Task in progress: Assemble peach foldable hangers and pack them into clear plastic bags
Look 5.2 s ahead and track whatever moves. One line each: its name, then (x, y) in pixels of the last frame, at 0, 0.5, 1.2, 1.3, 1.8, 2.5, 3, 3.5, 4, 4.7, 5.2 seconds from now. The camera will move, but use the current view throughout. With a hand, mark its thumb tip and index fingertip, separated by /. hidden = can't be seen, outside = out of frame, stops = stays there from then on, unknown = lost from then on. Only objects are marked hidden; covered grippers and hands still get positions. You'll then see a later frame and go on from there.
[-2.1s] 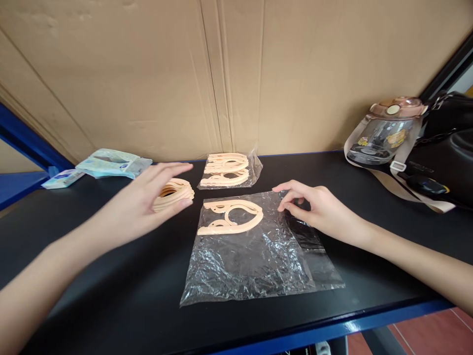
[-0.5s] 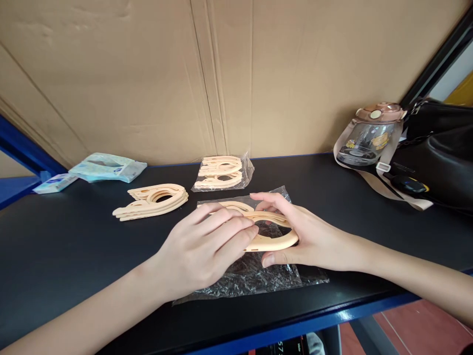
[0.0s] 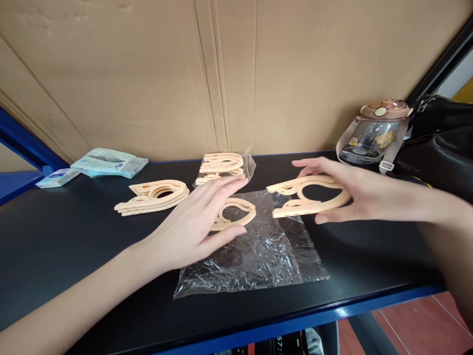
peach foldable hanger: (309, 196) (305, 219) (301, 220) (299, 225) (291, 235) (276, 243) (247, 252) (231, 255) stops
peach foldable hanger: (154, 193) (154, 193) (154, 193) (154, 193) (154, 193) (154, 193) (154, 193) (154, 193) (154, 193) (181, 182) (282, 197)
left hand: (244, 227)/(249, 184) (239, 222)/(248, 203) (238, 219)/(247, 203) unknown
right hand: (314, 215)/(293, 168) (317, 239)/(284, 191) (312, 241)/(282, 192) (312, 247)/(280, 196) (315, 256)/(276, 202) (299, 257)/(268, 207) (294, 238)/(266, 207) (295, 246)/(259, 210) (286, 245)/(264, 208) (281, 205)/(273, 176) (286, 218)/(276, 168)

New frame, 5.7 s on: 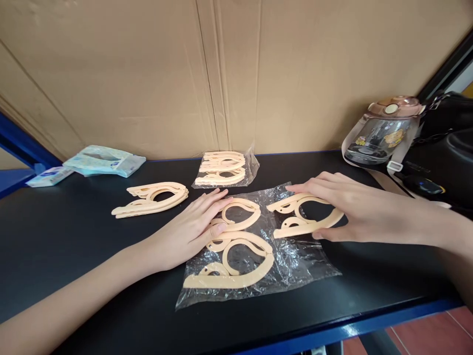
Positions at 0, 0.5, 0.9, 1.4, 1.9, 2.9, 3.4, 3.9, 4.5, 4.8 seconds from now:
peach foldable hanger: (307, 215) (308, 212) (288, 207) (262, 217) (240, 213) (232, 215) stops
peach foldable hanger: (152, 197) (152, 197) (152, 197) (152, 197) (152, 197) (152, 197) (152, 197) (162, 191) (172, 185) (250, 226)
left hand: (226, 223)/(236, 200) (227, 225)/(235, 201) (228, 227)/(236, 201) (220, 214)/(230, 191) (220, 215)/(231, 192) (198, 214)/(208, 185) (200, 209)/(209, 183) unknown
right hand: (313, 231)/(288, 191) (312, 226)/(289, 180) (291, 225)/(276, 182) (286, 239)/(267, 191) (268, 223)/(262, 191) (263, 220)/(256, 195) (262, 221)/(255, 195) (290, 201)/(274, 187) (289, 196)/(278, 184) (270, 267)/(257, 207)

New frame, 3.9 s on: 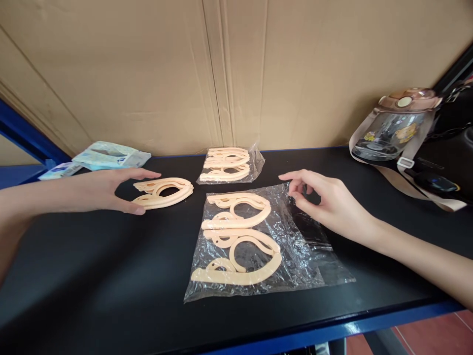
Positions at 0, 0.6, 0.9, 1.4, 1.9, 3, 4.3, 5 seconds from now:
peach foldable hanger: (167, 186) (177, 179) (257, 221) (312, 191) (333, 223) (288, 248) (242, 252) (238, 252)
right hand: (296, 197)/(280, 183) (295, 191)/(284, 179) (276, 261)/(263, 202) (311, 220)/(290, 174) (349, 230)/(309, 203) (332, 255)/(290, 208) (282, 249)/(258, 215) (281, 246)/(260, 203)

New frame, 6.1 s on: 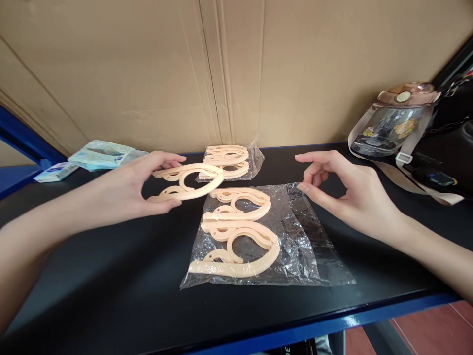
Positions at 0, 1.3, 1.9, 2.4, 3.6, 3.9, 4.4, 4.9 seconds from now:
clear plastic bag with hangers: (262, 239) (262, 239) (262, 239) (262, 239) (267, 237) (279, 245) (274, 246) (270, 244)
peach foldable hanger: (186, 181) (339, 208) (297, 212) (266, 215) (242, 207) hidden hidden hidden
left hand: (186, 193)/(183, 163) (223, 212)/(230, 189) (225, 212)/(230, 188) (233, 233)/(238, 191) (286, 319)/(288, 244) (308, 352)/(312, 264) (296, 291)/(333, 279) (292, 306)/(299, 296)
right hand: (304, 187)/(295, 164) (347, 223)/(315, 169) (305, 237)/(281, 174) (302, 226)/(280, 176) (303, 191)/(300, 193) (298, 182)/(296, 188) (280, 194)/(275, 182) (278, 203)/(281, 202)

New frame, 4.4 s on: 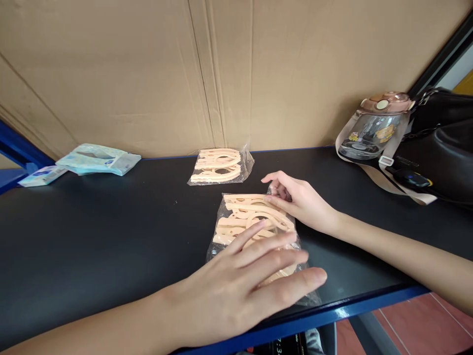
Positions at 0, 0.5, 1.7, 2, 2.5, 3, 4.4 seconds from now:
clear plastic bag with hangers: (260, 247) (258, 245) (246, 243) (243, 275) (280, 230) (221, 158) (227, 159)
left hand: (279, 289)/(311, 275) (276, 303)/(283, 294) (230, 184)/(235, 168) (227, 184)/(233, 171) (221, 184)/(230, 170) (223, 180)/(234, 176) (235, 215)/(241, 187)
right hand: (268, 196)/(264, 185) (266, 205)/(270, 204) outside/(248, 235) (273, 335)/(249, 270) (313, 232)/(289, 217) (232, 161)/(228, 157) (267, 197)/(267, 198)

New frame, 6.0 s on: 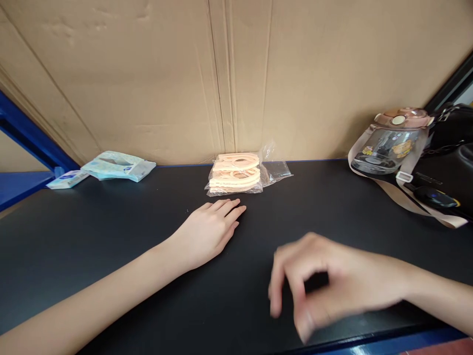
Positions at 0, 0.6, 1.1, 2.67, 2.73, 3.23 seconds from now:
clear plastic bag with hangers: (239, 169) (239, 169) (239, 169) (241, 160) (242, 163) (249, 238)
left hand: (235, 222)/(244, 208) (237, 222)/(245, 206) (237, 223)/(244, 206) (227, 150)/(224, 138) (227, 153)/(222, 140) (209, 206)/(221, 203)
right hand: outside (273, 229)/(266, 201) (275, 229)/(267, 201) (251, 142)/(244, 160) (251, 144)/(242, 160) (259, 201)/(247, 193)

